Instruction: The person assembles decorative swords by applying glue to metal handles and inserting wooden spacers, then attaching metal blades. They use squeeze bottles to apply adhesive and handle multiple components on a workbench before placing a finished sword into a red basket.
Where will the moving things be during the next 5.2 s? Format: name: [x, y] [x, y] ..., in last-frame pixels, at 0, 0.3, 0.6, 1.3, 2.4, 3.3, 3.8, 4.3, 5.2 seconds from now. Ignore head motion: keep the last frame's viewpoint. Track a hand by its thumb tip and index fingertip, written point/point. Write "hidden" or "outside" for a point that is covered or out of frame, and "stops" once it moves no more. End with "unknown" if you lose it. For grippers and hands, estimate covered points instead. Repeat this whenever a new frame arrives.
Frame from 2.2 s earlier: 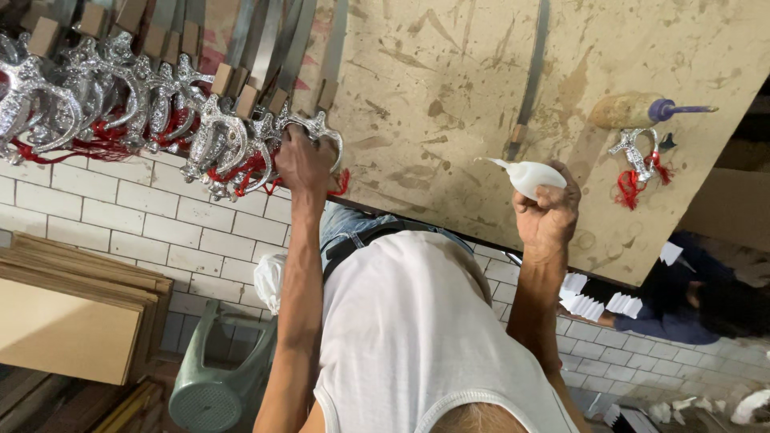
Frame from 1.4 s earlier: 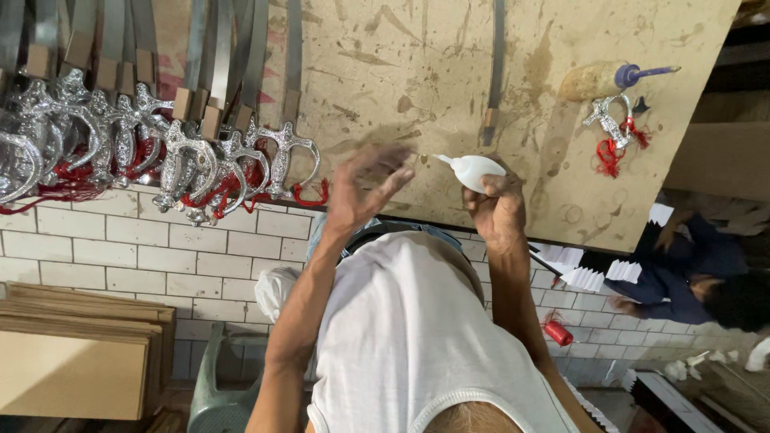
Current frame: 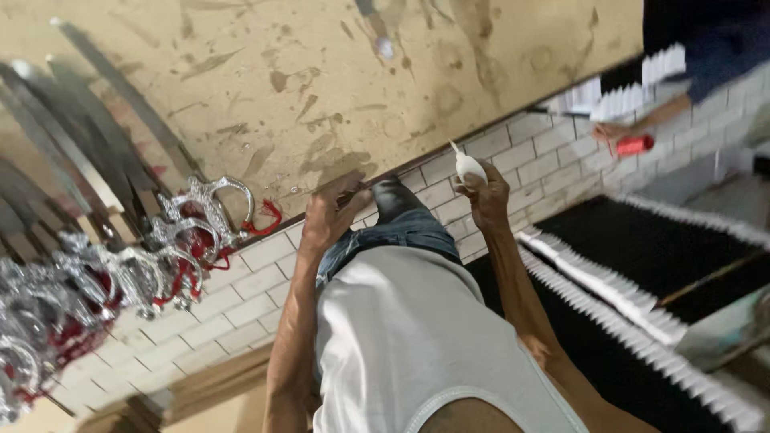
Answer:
white squeeze glue bottle: [469, 170] [458, 192] [446, 192] [418, 200] [411, 210] [467, 128] [476, 86] [475, 61] [463, 50]
curved metal blade with wooden spacer: [365, 6] [365, 6] [365, 6] [365, 6] [365, 6] [365, 6] [365, 6] [365, 6] outside
left hand: [366, 195]/[358, 174] [351, 227]/[349, 207] [350, 256]/[349, 237] [349, 273]/[348, 256] [350, 253]/[350, 235] [411, 137]/[402, 112] [331, 100]/[341, 113] [391, 38]/[355, 40] [326, 80]/[292, 80]
right hand: [465, 172]/[466, 155] [454, 191]/[463, 177] [441, 191]/[451, 177] [413, 201]/[419, 183] [408, 219]/[411, 199] [474, 136]/[459, 114] [486, 95]/[466, 76] [482, 70]/[465, 49] [465, 53]/[446, 31]

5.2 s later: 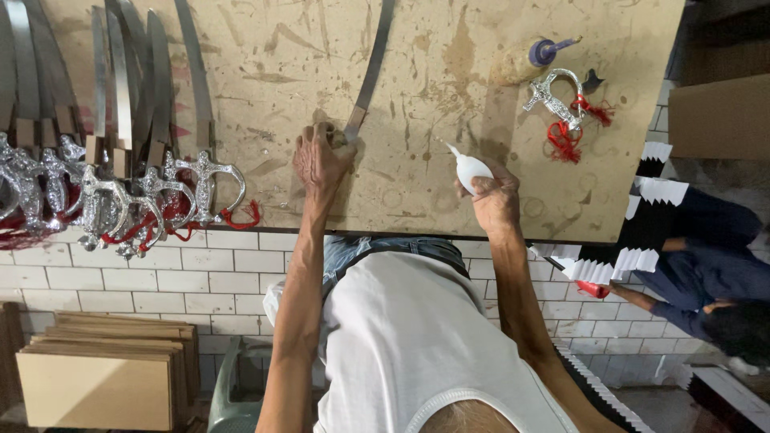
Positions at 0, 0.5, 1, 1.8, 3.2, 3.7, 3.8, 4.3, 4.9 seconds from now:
white squeeze glue bottle: [473, 173] [448, 134] [456, 137] [439, 165] [421, 219] [430, 223] [436, 226] [460, 217] [460, 209]
curved metal blade with wooden spacer: [377, 58] [380, 39] [384, 45] [357, 157] [365, 175] [368, 183] [369, 182] [371, 172] [377, 158]
left hand: [358, 137]/[332, 122] [376, 65]/[361, 49] [390, 80]/[374, 57] [350, 197]/[333, 189] [351, 236]/[354, 232] [357, 238]/[362, 233] [356, 242]/[363, 236] [353, 247]/[362, 232] [359, 240]/[368, 223]
right hand: [472, 176]/[467, 152] [443, 135]/[447, 109] [451, 136]/[458, 112] [438, 177]/[441, 150] [422, 230]/[422, 207] [433, 234]/[428, 213] [440, 236]/[434, 214] [464, 236]/[459, 203] [463, 220]/[457, 195]

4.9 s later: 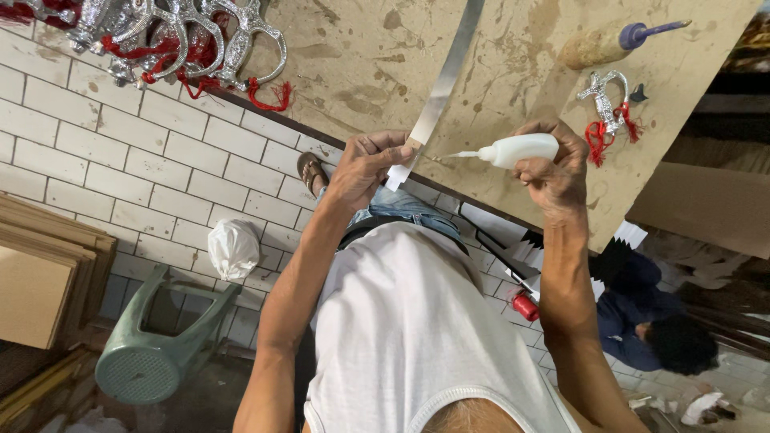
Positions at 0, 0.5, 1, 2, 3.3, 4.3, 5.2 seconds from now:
white squeeze glue bottle: [522, 150] [515, 148] [508, 143] [506, 137] [522, 126] [490, 116] [501, 109]
curved metal blade with wooden spacer: [448, 78] [448, 71] [449, 73] [454, 75] [470, 58] [475, 57] [473, 53]
right hand: [522, 162]/[524, 135] [515, 158]/[517, 133] [506, 159]/[511, 128] [501, 149]/[509, 121] [523, 140]/[529, 110] [481, 136]/[494, 98] [494, 126]/[505, 91]

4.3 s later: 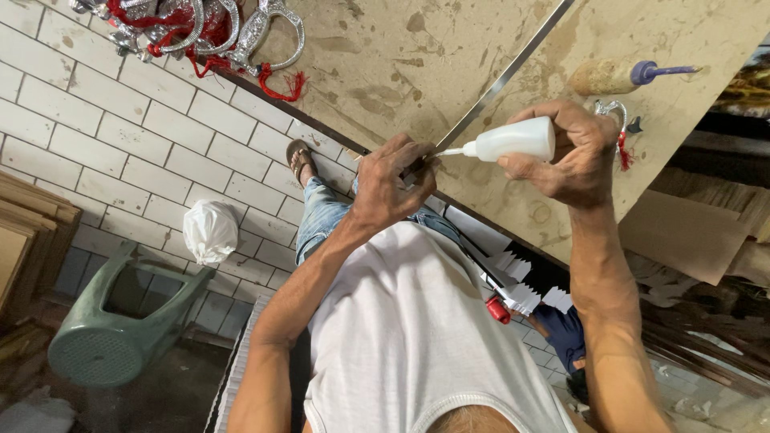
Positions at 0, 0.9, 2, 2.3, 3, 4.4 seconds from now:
white squeeze glue bottle: [514, 141] [526, 136] [525, 141] [523, 143] [583, 137] [520, 160]
curved metal blade with wooden spacer: [503, 78] [502, 74] [481, 71] [484, 72] [460, 72] [478, 75]
left hand: [431, 169]/[434, 145] [426, 168]/[428, 144] [418, 171]/[417, 153] [419, 173]/[417, 155] [407, 168]/[410, 152] [424, 149]/[427, 136]
right hand: [502, 158]/[518, 122] [515, 150]/[531, 117] [520, 152]/[531, 124] [517, 154]/[531, 125] [580, 163]/[591, 120] [486, 165]/[482, 151]

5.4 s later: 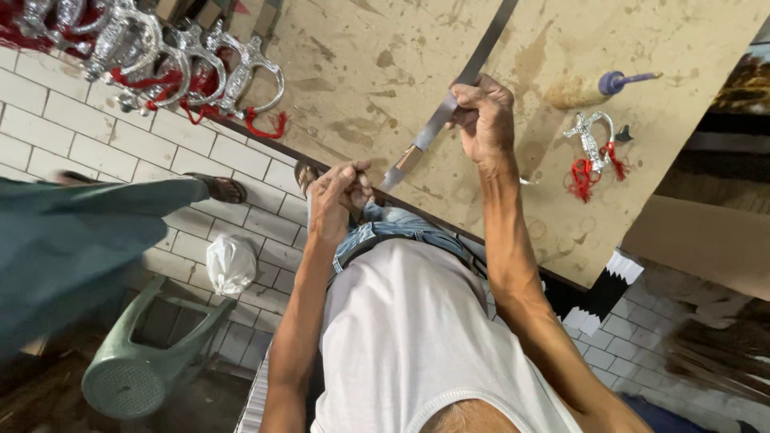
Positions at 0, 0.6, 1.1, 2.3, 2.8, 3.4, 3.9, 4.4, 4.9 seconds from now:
curved metal blade with wooden spacer: [463, 82] outside [340, 15] stops
left hand: [349, 170]/[365, 165] [246, 93]/[256, 91] [249, 107]/[260, 106] [514, 194]/[523, 179] [523, 187]/[528, 179] [517, 190]/[520, 165] [499, 229]/[509, 196] [505, 241]/[512, 229] [481, 217]/[492, 204]
right hand: [463, 91]/[458, 87] [352, 7]/[352, 12] [346, 15]/[354, 26] [518, 200]/[531, 176] [526, 190]/[530, 185] [590, 199]/[580, 189] [588, 328]/[525, 216] [537, 330]/[504, 232] [508, 329]/[488, 235]

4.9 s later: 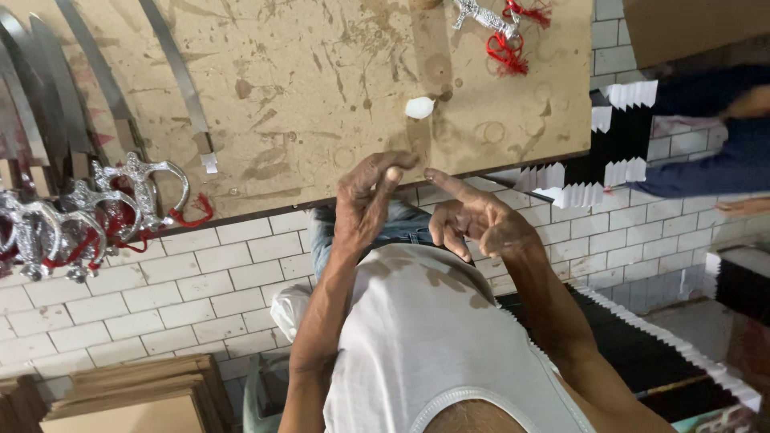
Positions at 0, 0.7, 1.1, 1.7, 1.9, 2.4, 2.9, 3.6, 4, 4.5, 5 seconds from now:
left hand: [395, 171]/[404, 149] [234, 209]/[287, 161] [270, 214]/[310, 168] [381, 206]/[382, 182] [380, 202]/[379, 182] [396, 209]/[387, 186] [375, 220]/[376, 204] [370, 201]/[367, 196] [379, 205]/[382, 195] [376, 200]/[367, 203] [349, 204]/[345, 206]
right hand: [485, 254]/[427, 175] [426, 276]/[384, 196] [450, 215]/[389, 190] [438, 212]/[424, 198] [441, 200]/[437, 201] [397, 243]/[396, 185] [392, 254]/[381, 208] [435, 255]/[411, 205] [436, 216]/[444, 222] [428, 215]/[420, 209] [454, 187]/[450, 192]

